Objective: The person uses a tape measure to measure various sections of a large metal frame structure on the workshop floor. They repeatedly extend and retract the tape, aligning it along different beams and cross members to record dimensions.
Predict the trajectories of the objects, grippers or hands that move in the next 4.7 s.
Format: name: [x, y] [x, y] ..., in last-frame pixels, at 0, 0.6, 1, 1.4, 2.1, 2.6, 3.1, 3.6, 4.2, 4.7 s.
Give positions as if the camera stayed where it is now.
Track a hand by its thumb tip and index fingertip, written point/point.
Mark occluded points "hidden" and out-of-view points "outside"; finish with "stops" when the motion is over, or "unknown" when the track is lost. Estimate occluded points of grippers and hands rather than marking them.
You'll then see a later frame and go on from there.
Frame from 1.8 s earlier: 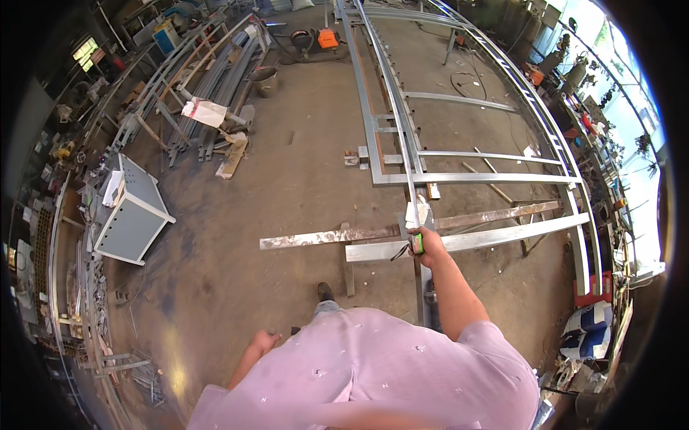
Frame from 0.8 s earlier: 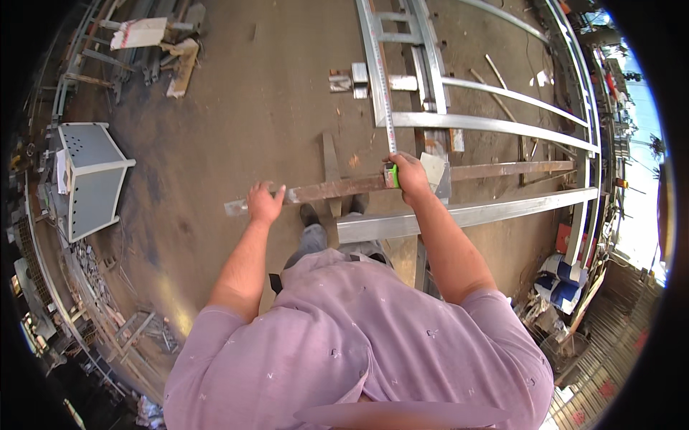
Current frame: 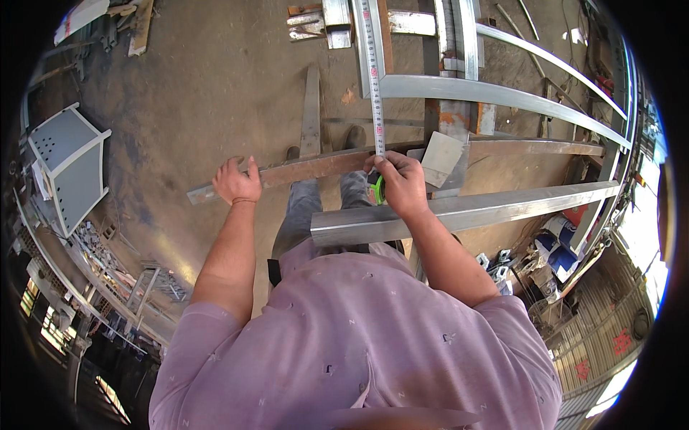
left hand: [251, 159]/[240, 158] [250, 163]/[239, 160] [250, 163]/[238, 160] [251, 162]/[237, 159] [364, 91]/[369, 100] [364, 90]/[369, 99] [366, 102]/[352, 82] [362, 100]/[354, 79] stops

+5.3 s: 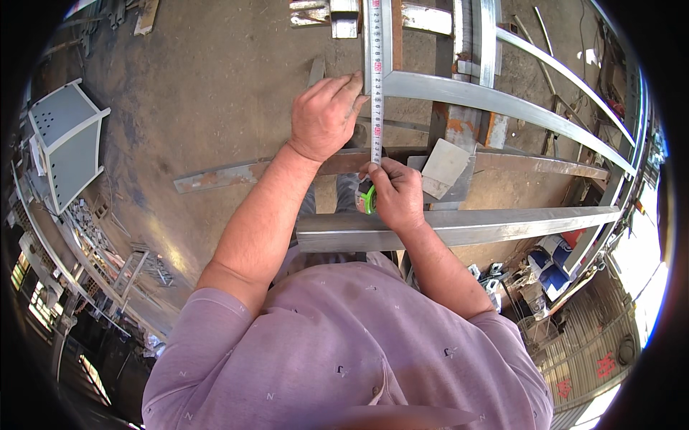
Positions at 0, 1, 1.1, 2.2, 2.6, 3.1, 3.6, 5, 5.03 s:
green and black tape measure: [367, 199] [367, 197] [367, 197] [367, 197] [369, 190] [383, 163] [399, 151] [174, 24] [172, 18]
right hand: [374, 166]/[366, 174] [373, 165]/[366, 173] [373, 165]/[366, 173] [372, 164]/[365, 172] [374, 161]/[368, 169] [387, 142]/[378, 144] [402, 127]/[385, 129] [170, 3]/[166, 11] [169, 0]/[165, 8]

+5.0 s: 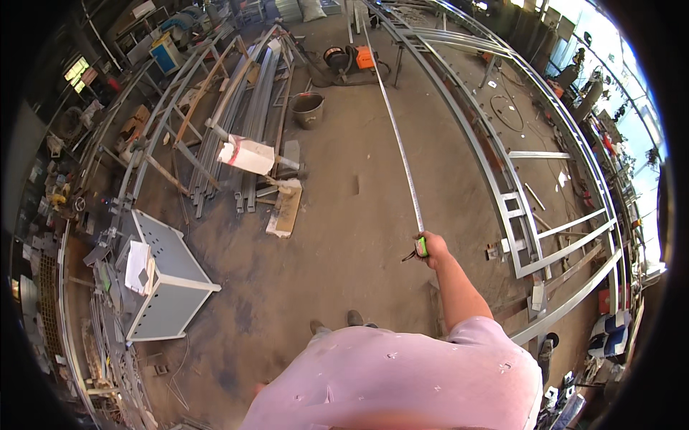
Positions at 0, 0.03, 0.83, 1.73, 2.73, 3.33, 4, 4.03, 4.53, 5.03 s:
green and black tape measure: [421, 247] [420, 243] [421, 230] [444, 161] [424, 90] [418, 70] [423, 58] [424, 56] [434, 37] [415, 34]
left hand: [274, 377]/[268, 379] [274, 373]/[268, 375] [260, 238]/[256, 242] [320, 187]/[310, 190] [325, 128]/[317, 133] [339, 102]/[334, 109] [360, 57]/[356, 58] [365, 55]/[361, 56] [403, 45]/[400, 37] [405, 47]/[402, 39]
right hand: [419, 233]/[413, 237] [419, 231]/[413, 235] [419, 215]/[413, 217] [441, 150]/[436, 154] [421, 84]/[418, 86] [416, 65]/[414, 68] [421, 56]/[420, 59] [423, 53]/[422, 57] [432, 38]/[430, 40] [415, 36]/[413, 37]

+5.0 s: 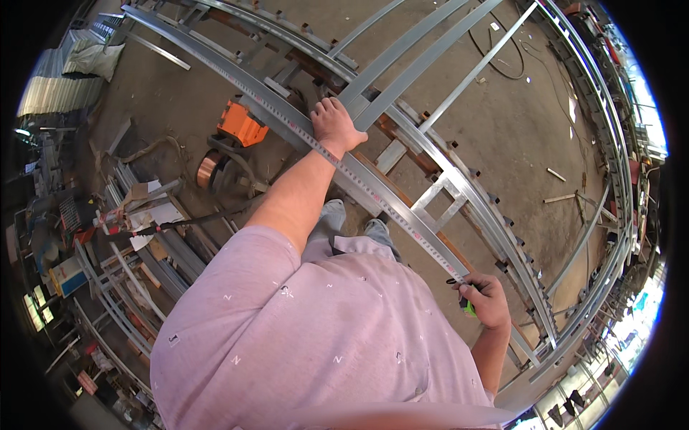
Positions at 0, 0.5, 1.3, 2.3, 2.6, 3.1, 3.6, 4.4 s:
green and black tape measure: [468, 303] [445, 299] [428, 295] [417, 290] [418, 289] [417, 292] [417, 277] [432, 261]
left hand: [359, 133]/[329, 100] [366, 136]/[337, 104] [329, 185]/[325, 147] [330, 156]/[323, 116] [306, 138]/[311, 111] [306, 134]/[311, 116] [313, 140]/[315, 124] [326, 135]/[326, 118]
right hand: [463, 288]/[456, 289] [439, 283]/[434, 284] [422, 278]/[417, 280] [412, 274]/[409, 277] [413, 273]/[410, 276] [412, 276]/[408, 278] [411, 263]/[407, 267] [424, 246]/[419, 247]

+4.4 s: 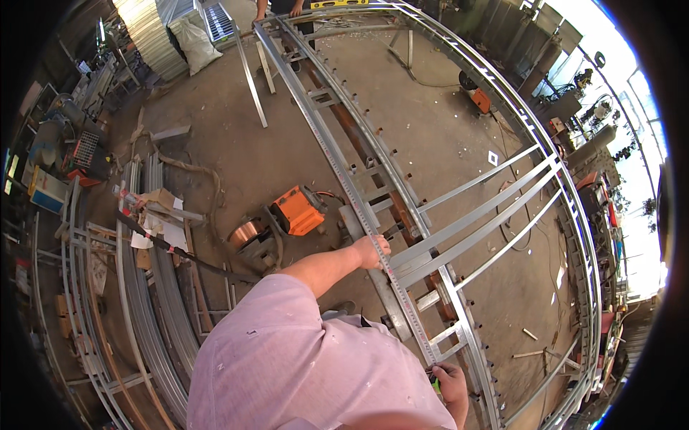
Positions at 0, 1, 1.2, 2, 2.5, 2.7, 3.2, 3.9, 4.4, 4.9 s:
green and black tape measure: [436, 382] outside outside outside outside outside outside hidden hidden outside
left hand: [381, 266]/[387, 254] [390, 380]/[400, 371] [393, 411]/[400, 405] outside/[410, 424] outside/[415, 426] outside outside outside outside outside
right hand: [434, 370]/[428, 371] outside outside outside outside outside outside unknown

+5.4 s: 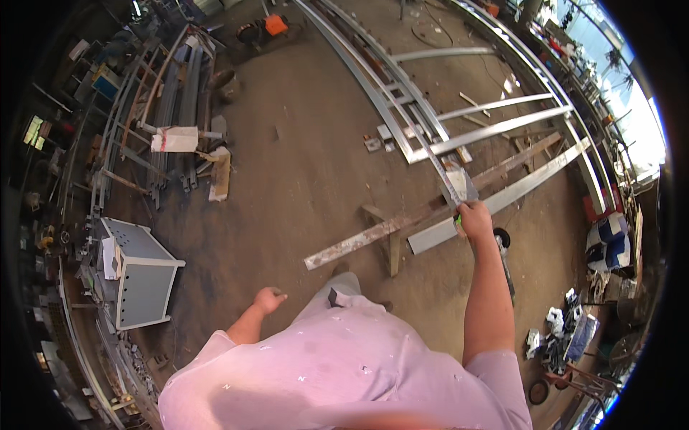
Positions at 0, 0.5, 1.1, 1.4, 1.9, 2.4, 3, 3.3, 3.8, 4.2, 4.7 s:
green and black tape measure: [461, 223] [454, 252] [458, 280] [457, 280] [456, 278] [456, 277] [456, 280] [455, 278] [456, 281] [498, 270] [544, 279]
left hand: [285, 296]/[278, 292] [332, 245]/[329, 237] [417, 182]/[423, 184] [415, 184]/[421, 186] [414, 184]/[420, 187] [415, 183]/[421, 185] [416, 183]/[421, 185] [414, 183]/[421, 186] [415, 186]/[419, 191] [385, 222]/[384, 220] [392, 333]/[387, 325]
right hand: [460, 209]/[459, 212] [453, 241]/[452, 247] [457, 271]/[456, 275] [457, 272]/[456, 275] [456, 271]/[455, 274] [457, 270]/[455, 272] [457, 272]/[456, 275] [457, 271]/[455, 274] [456, 273]/[455, 279] [500, 261]/[497, 264] [546, 273]/[543, 272]

